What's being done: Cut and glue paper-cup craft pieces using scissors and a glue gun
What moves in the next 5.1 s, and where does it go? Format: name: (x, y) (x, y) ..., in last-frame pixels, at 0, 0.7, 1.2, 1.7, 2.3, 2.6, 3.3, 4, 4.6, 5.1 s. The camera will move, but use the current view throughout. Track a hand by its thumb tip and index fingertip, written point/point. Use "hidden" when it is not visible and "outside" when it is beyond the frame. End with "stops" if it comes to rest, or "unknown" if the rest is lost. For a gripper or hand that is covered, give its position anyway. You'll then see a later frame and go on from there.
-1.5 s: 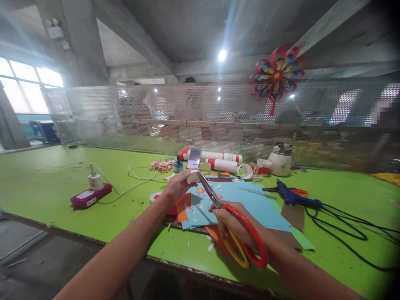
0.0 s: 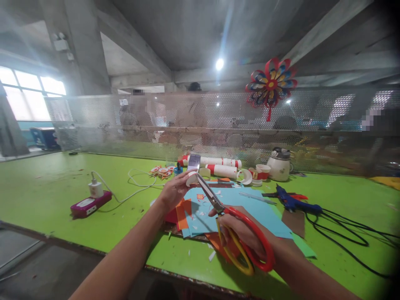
left hand: (190, 176)/(196, 171) (198, 183)/(197, 168) (197, 183)/(197, 169) (198, 184)/(197, 170) (197, 185)/(197, 170) (195, 183)/(197, 170) (197, 184)/(196, 171) (197, 185)/(196, 171) (196, 184)/(196, 171) (181, 171)/(191, 174)
right hand: (221, 218)/(226, 236) (222, 221)/(214, 220) (224, 222)/(213, 213) (223, 223)/(213, 210) (221, 220)/(220, 226) (220, 217)/(211, 224) (228, 217)/(220, 206) (224, 218)/(215, 215) (225, 219)/(217, 215) (224, 225)/(225, 241)

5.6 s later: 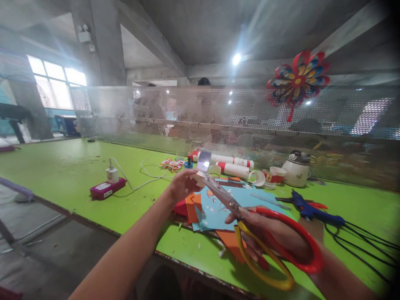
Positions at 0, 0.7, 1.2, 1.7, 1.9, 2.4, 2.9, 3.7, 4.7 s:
red and yellow handled scissors: (249, 222) (247, 221) (246, 221) (247, 221) (248, 221) (249, 221) (249, 220) (251, 199) (251, 202)
small white paper cup base: (199, 178) (199, 180) (199, 180) (200, 180) (200, 180) (200, 181) (198, 180) (226, 198) (224, 201)
left hand: (197, 171)/(201, 174) (195, 172)/(199, 176) (195, 172)/(200, 175) (197, 172)/(200, 175) (197, 172)/(201, 176) (198, 173)/(202, 176) (198, 171)/(202, 175) (231, 209)/(238, 194) (236, 212)/(237, 202)
right hand: (241, 212)/(229, 223) (240, 210)/(227, 223) (239, 207)/(228, 223) (233, 209)/(226, 224) (234, 212)/(228, 226) (236, 213)/(232, 226) (235, 221)/(237, 236) (237, 201)/(233, 194) (238, 209)/(235, 193)

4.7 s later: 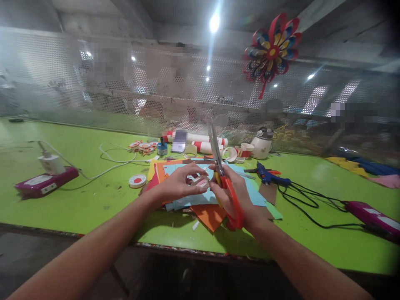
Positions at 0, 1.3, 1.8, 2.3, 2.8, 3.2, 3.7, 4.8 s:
red and yellow handled scissors: (223, 177) (225, 171) (218, 181) (216, 183) (219, 184) (218, 183) (227, 173) (218, 191)
small white paper cup base: (197, 179) (202, 177) (176, 156) (175, 157) (175, 158) (175, 159) (179, 155) (179, 146)
left hand: (208, 188)/(210, 179) (202, 180)/(208, 176) (172, 146)/(181, 153) (174, 147)/(181, 153) (175, 147)/(180, 155) (175, 147)/(179, 155) (177, 152)/(184, 150) (184, 154)/(179, 136)
right hand: (211, 185)/(208, 170) (217, 178)/(212, 167) (221, 182)/(211, 170) (218, 183)/(210, 171) (223, 182)/(213, 170) (226, 181)/(212, 172) (223, 174)/(216, 166) (216, 192)/(208, 177)

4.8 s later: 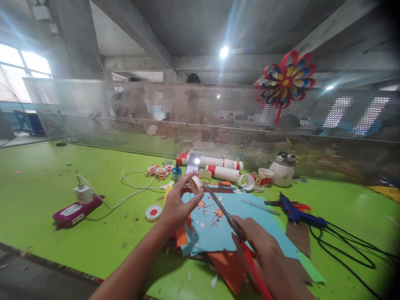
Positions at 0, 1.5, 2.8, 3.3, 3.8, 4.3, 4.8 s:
small white paper cup base: (196, 184) (196, 189) (200, 192) stops
left hand: (202, 194)/(196, 173) (198, 197)/(197, 177) (200, 201)/(199, 179) (200, 201)/(198, 180) (203, 200)/(200, 181) (200, 201)/(199, 180) (201, 199)/(197, 179)
right hand: (237, 240)/(227, 220) (247, 236)/(232, 215) (252, 238)/(233, 218) (246, 242)/(230, 219) (253, 245)/(232, 223) (248, 247)/(230, 224) (248, 250)/(232, 224)

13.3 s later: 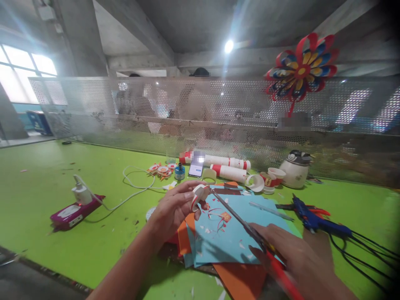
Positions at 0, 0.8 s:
red and yellow handled scissors: (266, 251) (275, 236)
right hand: (261, 249)/(244, 231) (261, 235)/(252, 218)

